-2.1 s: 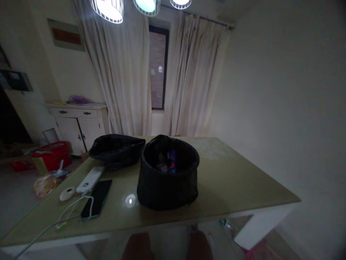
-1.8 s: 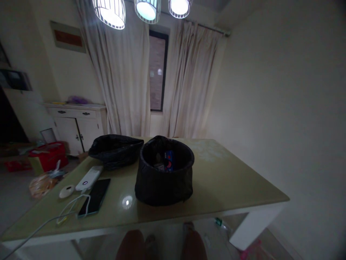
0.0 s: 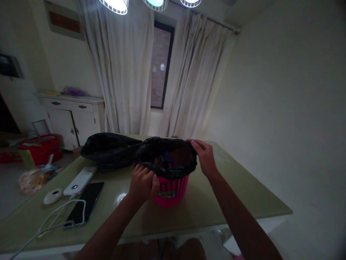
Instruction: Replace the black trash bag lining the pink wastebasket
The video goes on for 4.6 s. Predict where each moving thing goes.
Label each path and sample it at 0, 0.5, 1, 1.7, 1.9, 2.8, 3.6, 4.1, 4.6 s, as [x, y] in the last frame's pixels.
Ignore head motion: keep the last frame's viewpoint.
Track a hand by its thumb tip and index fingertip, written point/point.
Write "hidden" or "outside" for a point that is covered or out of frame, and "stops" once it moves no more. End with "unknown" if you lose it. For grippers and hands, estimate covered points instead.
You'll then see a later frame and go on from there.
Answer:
filled black trash bag: [165, 158] [161, 156] [161, 156] [160, 151] [163, 152] [163, 154] [163, 147] [166, 153] [172, 158]
right hand: [190, 141]/[186, 140] [195, 149]/[195, 145] [185, 143]/[185, 141] [188, 145]/[190, 139] [191, 141]/[194, 136] [214, 134]/[214, 130] [198, 130]/[195, 126] [173, 146]/[173, 134] unknown

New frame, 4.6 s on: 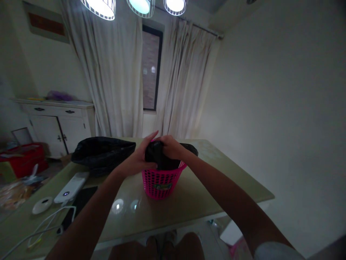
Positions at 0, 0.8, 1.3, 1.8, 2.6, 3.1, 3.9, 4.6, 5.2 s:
filled black trash bag: [165, 157] [164, 155] [164, 154] [156, 155] [153, 154] [152, 155] [157, 158] [153, 157] [152, 154]
left hand: [158, 164]/[156, 133] [151, 136]/[148, 145] [156, 140]/[153, 138] [127, 138]/[153, 145] [155, 143]/[153, 133] [149, 138]/[153, 141] [153, 143]/[159, 141] [148, 137]/[153, 140] [146, 137]/[148, 143]

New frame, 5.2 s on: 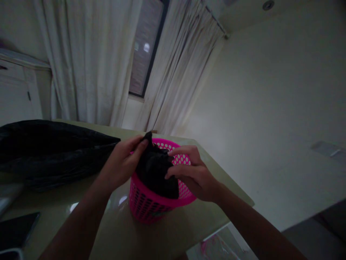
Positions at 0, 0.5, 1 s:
filled black trash bag: [157, 170] [154, 169] [186, 147]
pink plastic wastebasket: [157, 204] [157, 204] [158, 184]
left hand: [147, 140]/[148, 147] [140, 140]/[142, 129] [167, 205]/[164, 210]
right hand: [176, 176]/[167, 179] [167, 178]/[162, 151] [208, 125]/[209, 121]

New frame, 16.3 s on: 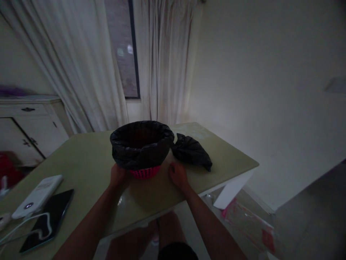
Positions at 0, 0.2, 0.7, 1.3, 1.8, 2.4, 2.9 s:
empty black trash bag: [142, 145] [142, 145] [142, 145] [142, 145] [145, 142] [152, 139] [153, 138]
pink plastic wastebasket: [145, 172] [145, 170] [150, 170] [149, 173] [152, 174] [151, 163] [151, 163]
left hand: [127, 163]/[129, 162] [128, 165]/[131, 165] [132, 174]/[136, 166] [104, 172]/[103, 165] [166, 157]/[166, 156] [158, 131]/[157, 132] [162, 123]/[162, 124]

